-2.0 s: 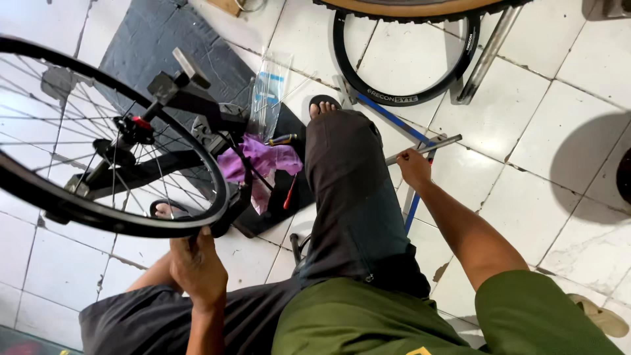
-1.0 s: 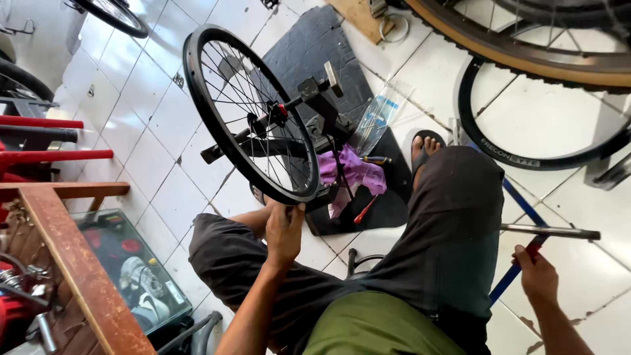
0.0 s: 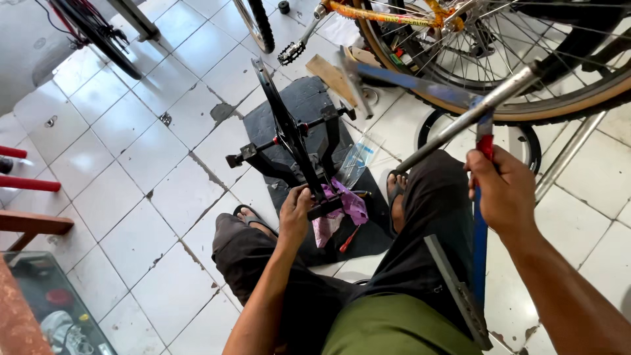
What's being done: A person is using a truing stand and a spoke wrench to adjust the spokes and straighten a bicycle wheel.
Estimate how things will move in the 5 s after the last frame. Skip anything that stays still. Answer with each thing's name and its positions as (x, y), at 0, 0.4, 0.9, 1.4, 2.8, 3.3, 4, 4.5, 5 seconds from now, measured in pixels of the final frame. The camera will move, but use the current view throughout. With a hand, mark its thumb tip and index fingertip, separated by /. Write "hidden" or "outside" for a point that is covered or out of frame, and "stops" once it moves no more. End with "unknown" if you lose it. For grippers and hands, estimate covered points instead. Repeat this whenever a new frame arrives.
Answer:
blue wheel dishing gauge with metal rod: (485, 106) (410, 91) (422, 76) (431, 6) (385, 84) (368, 89) stops
left hand: (308, 190)/(312, 187) (308, 182)/(311, 182) (341, 204)/(338, 177) (221, 162)/(232, 137) (305, 185)/(312, 187) (327, 167)/(331, 168) (322, 171)/(329, 174) stops
right hand: (476, 151)/(468, 166) (404, 113)/(391, 131) (414, 93)/(397, 110) (453, 89)/(443, 109) (374, 121)/(362, 140) (362, 125)/(352, 145) (389, 71)/(397, 84) (364, 79)/(368, 87) (319, 112)/(320, 109)

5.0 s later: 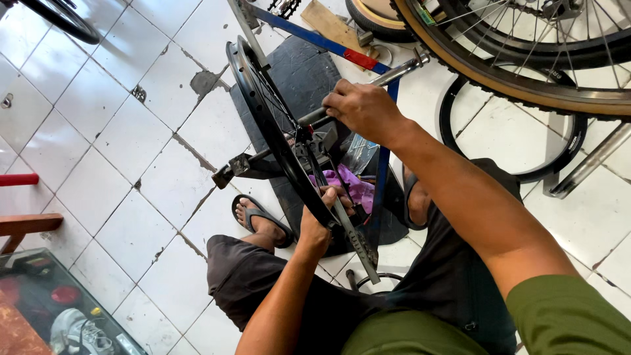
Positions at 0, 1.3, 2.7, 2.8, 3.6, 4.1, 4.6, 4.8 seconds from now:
black spoked bicycle wheel with red hub: (284, 138) (287, 140) (294, 141) (294, 141) (297, 138) (302, 138) (302, 145) (302, 144)
left hand: (334, 188)/(342, 190) (335, 189)/(342, 191) (337, 192)/(344, 191) (339, 191)/(347, 192) (338, 192)/(346, 192) (340, 192)/(349, 194) (343, 196)/(350, 197) (346, 195)/(351, 198)
right hand: (326, 109)/(327, 103) (321, 109)/(325, 101) (320, 121)/(320, 113) (324, 120)/(319, 111) (401, 51)/(406, 69) (439, 40)/(430, 58) (441, 41)/(430, 56) (439, 44)/(435, 58)

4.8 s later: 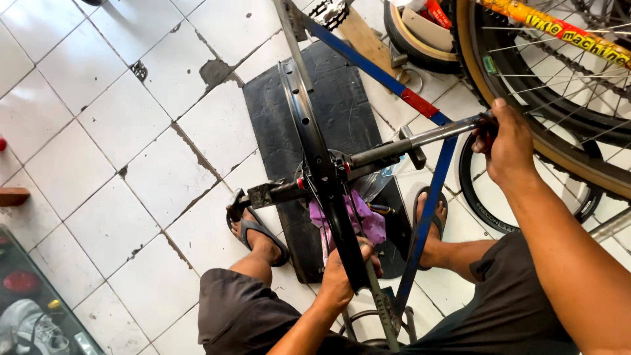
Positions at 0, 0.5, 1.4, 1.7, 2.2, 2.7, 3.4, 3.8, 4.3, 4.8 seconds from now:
left hand: (368, 246)/(371, 248) (343, 244)/(374, 250) (352, 241)/(369, 252) (344, 239)/(367, 252) (372, 250)/(372, 252) (364, 254)/(363, 247) (364, 256)/(365, 251) (352, 247)/(367, 255) (363, 247)/(371, 256) (343, 230)/(365, 247)
right hand: (498, 101)/(489, 114) (501, 100)/(491, 115) (501, 101)/(496, 120) (500, 100)/(496, 123) (504, 100)/(496, 121) (507, 101)/(494, 123) (473, 109)/(476, 110) (492, 100)/(496, 104) (488, 136)/(492, 103) (449, 163)/(449, 169)

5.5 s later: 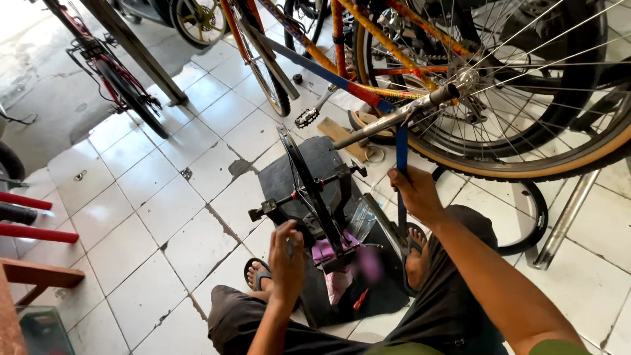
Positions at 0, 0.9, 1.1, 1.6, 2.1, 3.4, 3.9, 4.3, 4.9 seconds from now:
blue wheel dishing gauge with metal rod: (401, 115) (155, 187) (177, 228) (225, 236) (230, 228) stops
left hand: (296, 232)/(293, 221) (188, 224)/(203, 228) (203, 244)/(222, 244) (247, 252)/(263, 248) (251, 243)/(263, 241) stops
right hand: (391, 172)/(393, 188) (458, 126)/(447, 132) (356, 163)/(359, 172) (327, 175)/(311, 178) (323, 188)/(309, 184) stops

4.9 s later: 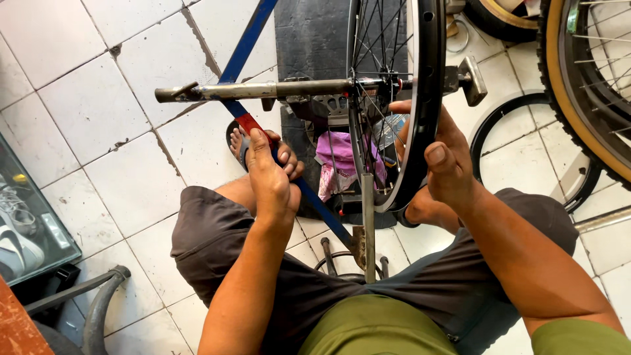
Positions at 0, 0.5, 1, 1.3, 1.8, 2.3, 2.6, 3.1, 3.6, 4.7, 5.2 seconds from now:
blue wheel dishing gauge with metal rod: (225, 92) (234, 85) (177, 151) (438, 55) (557, 181) (543, 234) (519, 237) (482, 160) stops
black spoked bicycle wheel with red hub: (392, 85) (393, 80) (383, 97) (383, 97) (383, 97) (383, 97) (383, 97) (383, 104) (377, 103) (391, 110) (391, 110)
left hand: (253, 131)/(276, 134) (260, 125)/(280, 129) (273, 311)/(300, 279) outside (376, 272)/(378, 266) (354, 264)/(354, 260) (339, 224)/(340, 225) (356, 146)/(354, 146) (345, 171)/(340, 159) (356, 292)/(345, 288) (358, 279)/(342, 265)
right hand: (434, 146)/(397, 104) (441, 141)/(403, 96) outside/(386, 311) outside (522, 330)/(516, 311) (480, 296)/(467, 293) (463, 275)/(452, 285) (461, 277)/(451, 293) (527, 289)/(528, 287) (594, 214)/(585, 205) (583, 232)/(583, 224)

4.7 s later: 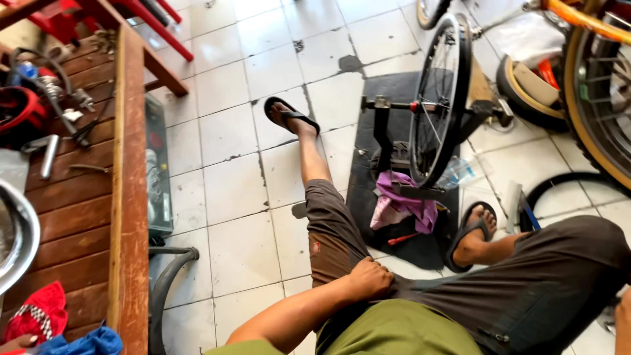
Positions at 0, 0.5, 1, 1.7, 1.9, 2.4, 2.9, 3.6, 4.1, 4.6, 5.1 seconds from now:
small red spoke wrench: hidden (584, 214) (583, 230) (573, 217) (572, 212) (525, 191) (453, 145) (449, 150) (440, 156) stops
left hand: (395, 285)/(384, 282) (398, 279)/(384, 271) (403, 273)/(419, 247) (378, 261)/(370, 256) (383, 260)/(370, 253) (403, 146)/(396, 157) (421, 140)/(416, 136) (396, 126)/(402, 130) (418, 139)/(412, 136) (403, 126)/(407, 126) (415, 125)/(414, 126)
right hand: (630, 231)/(621, 225) (601, 212)/(599, 206) (599, 227)/(598, 221) (580, 213)/(578, 206) (580, 213)/(577, 207) (530, 180)/(527, 174) (448, 145)/(448, 150) (438, 154)/(447, 147) (431, 155)/(436, 152) stops

